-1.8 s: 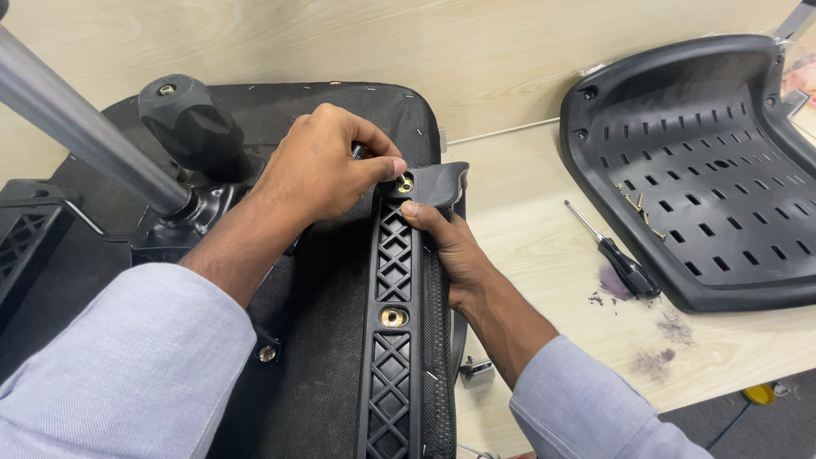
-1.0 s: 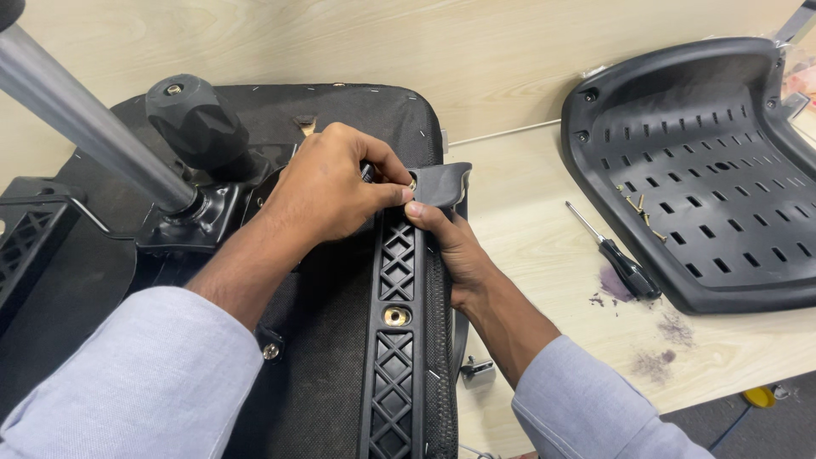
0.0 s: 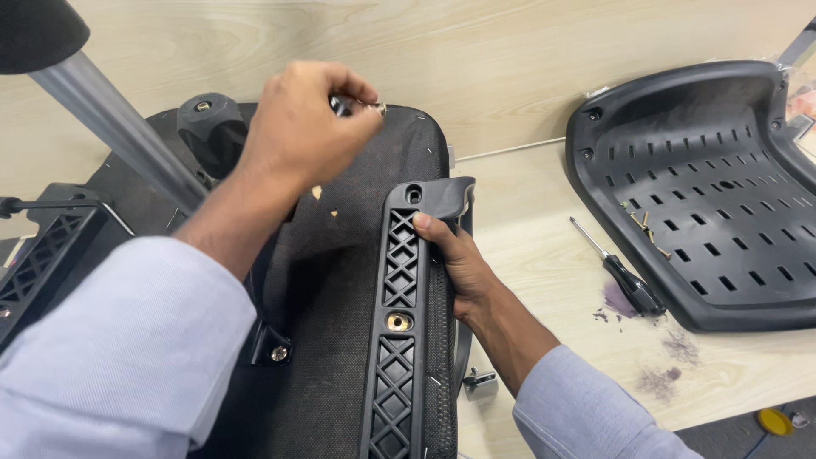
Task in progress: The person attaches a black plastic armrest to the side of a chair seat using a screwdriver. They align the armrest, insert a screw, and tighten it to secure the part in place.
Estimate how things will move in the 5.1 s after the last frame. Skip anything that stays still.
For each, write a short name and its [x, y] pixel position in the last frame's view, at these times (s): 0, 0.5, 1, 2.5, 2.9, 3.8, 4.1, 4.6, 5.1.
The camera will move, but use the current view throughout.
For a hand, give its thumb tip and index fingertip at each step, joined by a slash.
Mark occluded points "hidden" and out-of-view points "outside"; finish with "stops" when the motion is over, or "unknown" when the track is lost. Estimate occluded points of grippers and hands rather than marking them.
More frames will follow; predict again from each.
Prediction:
large black-handled screwdriver: [338, 106] [282, 194] [304, 211] [275, 289] [280, 292] [292, 297] [295, 301] [305, 304] [299, 298]
brass screw: [375, 107] [379, 109] [388, 109] [375, 194] [374, 191] [387, 192] [386, 194] [392, 194] [394, 196]
brass washer: [383, 108] [389, 108] [394, 108] [385, 159] stops
left hand: [372, 108]/[369, 99] [375, 98]/[359, 110] [379, 114]/[385, 109] [371, 203]/[376, 190] [373, 196]/[374, 184] [375, 186]/[391, 180] [368, 190]/[389, 184] [375, 196]/[393, 186] [379, 194]/[393, 187]
right hand: [419, 218]/[399, 226] [420, 218]/[399, 225] [420, 219]/[401, 226] [409, 222]/[396, 221] [403, 227]/[395, 221] [407, 226]/[398, 221] stops

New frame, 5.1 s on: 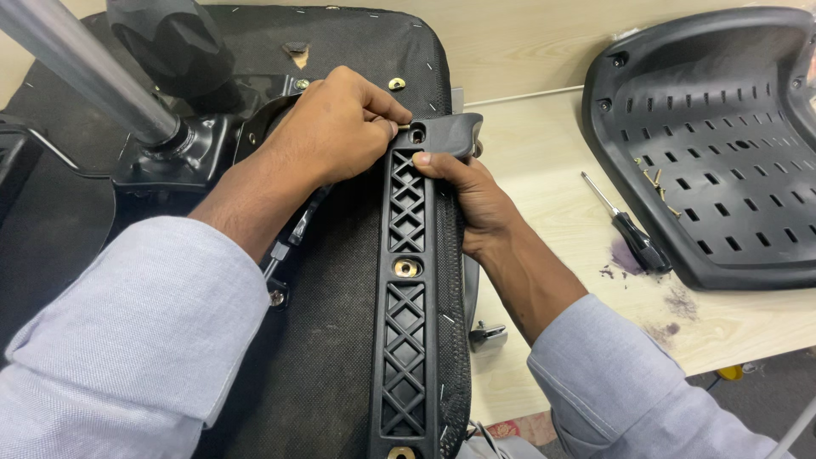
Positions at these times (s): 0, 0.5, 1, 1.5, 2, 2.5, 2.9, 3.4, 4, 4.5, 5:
brass screw: [404, 126] [410, 127] [416, 134] [418, 135] [419, 136] hidden hidden hidden hidden hidden hidden
left hand: [389, 122]/[404, 118] [396, 126]/[390, 123] [409, 128]/[408, 105] [410, 134]/[417, 117] [409, 127]/[407, 116] [419, 127]/[415, 115] [410, 129]/[422, 117] [432, 127]/[412, 111] [423, 122]/[436, 110] [416, 125]/[415, 118] [428, 130]/[408, 118]

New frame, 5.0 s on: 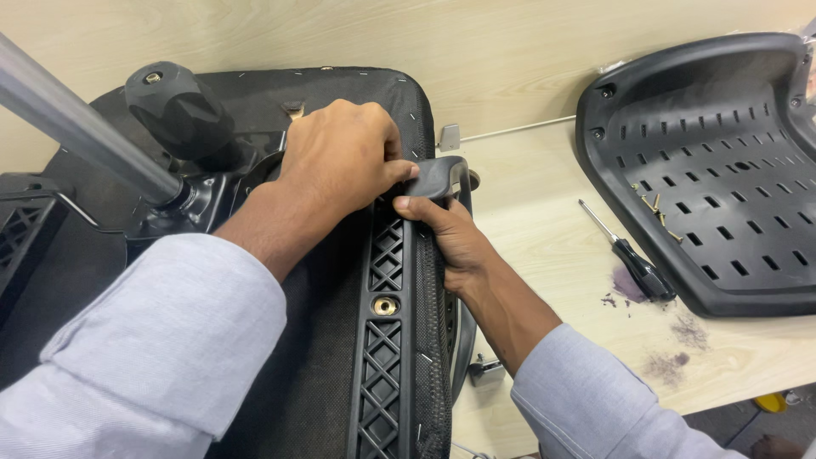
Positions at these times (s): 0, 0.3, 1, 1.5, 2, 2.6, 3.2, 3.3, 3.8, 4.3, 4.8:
left hand: [406, 175]/[387, 165] [388, 180]/[400, 180] [395, 182]/[404, 171] [388, 174]/[398, 174] [406, 181]/[395, 175] [411, 178]/[385, 176] [407, 183]/[399, 156] [405, 185]/[381, 179] stops

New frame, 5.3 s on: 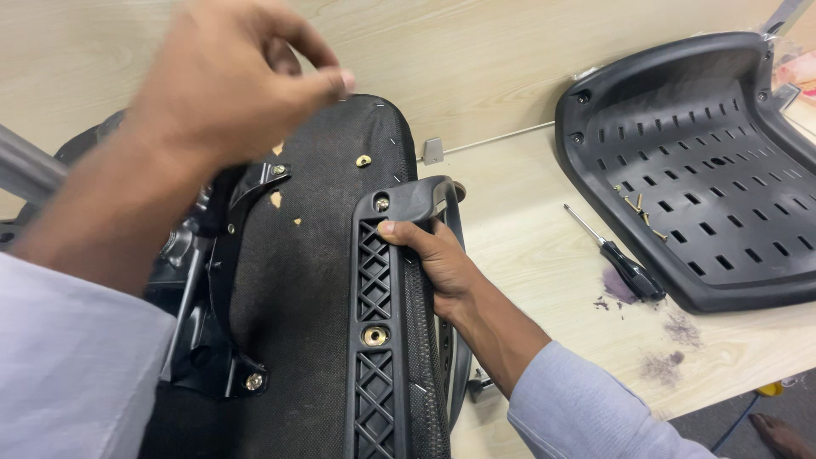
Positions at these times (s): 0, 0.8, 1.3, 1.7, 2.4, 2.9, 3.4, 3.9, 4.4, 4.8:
large black-handled screwdriver: [210, 223] [163, 66] [124, 82] [188, 112] [201, 133] [211, 116] [233, 115] [242, 109] [265, 86] [281, 45]
left hand: [336, 78]/[322, 80] [219, 31]/[216, 19] outside outside outside/[70, 0] [88, 33]/[88, 24] [102, 14]/[165, 50] [90, 23]/[192, 57] outside/[216, 29] outside

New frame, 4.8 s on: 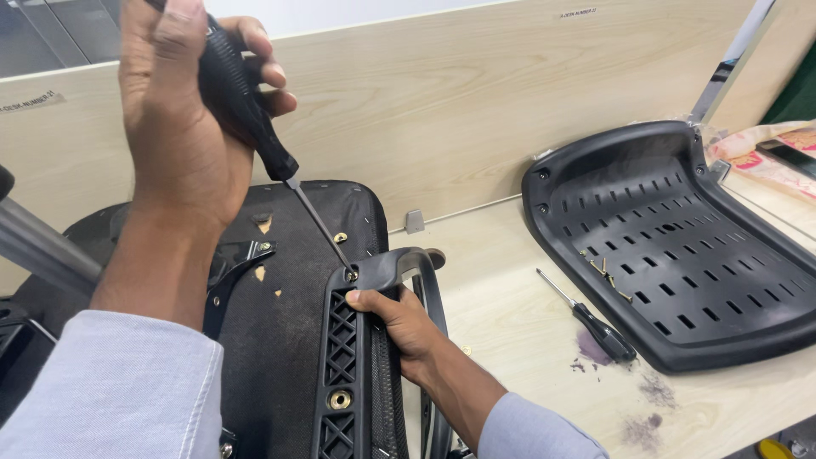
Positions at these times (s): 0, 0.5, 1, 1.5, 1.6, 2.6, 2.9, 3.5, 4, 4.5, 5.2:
large black-handled screwdriver: [268, 147] [297, 141] [317, 143] [340, 145] [332, 143] [329, 133] [312, 136] [312, 135] [335, 135] [333, 132] [312, 132]
left hand: [176, 38]/[224, 28] [240, 32]/[278, 10] [331, 55]/[280, 23] [286, 64]/[303, 19] [273, 47]/[294, 12] [324, 35]/[332, 4] [347, 34]/[301, 4] [333, 23]/[285, 1] [343, 35]/[320, 5] [325, 35]/[321, 3] [302, 59]/outside

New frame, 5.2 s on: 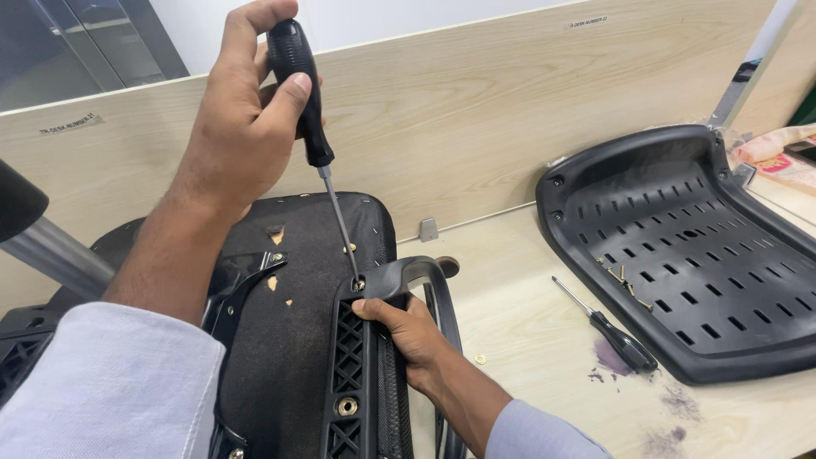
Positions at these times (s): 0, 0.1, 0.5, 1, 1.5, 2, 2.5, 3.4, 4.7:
large black-handled screwdriver: [316, 147] [321, 147] [314, 152] [314, 152] [322, 149] [292, 155] [300, 154] [255, 179] [258, 176]
left hand: [304, 78]/[295, 15] [315, 82]/[300, 14] [345, 75]/[305, 35] [336, 82]/[299, 19] [313, 50]/[303, 13] [254, 57]/[254, 11] [276, 73]/[263, 9] [249, 117]/[216, 86] [246, 114]/[216, 83]

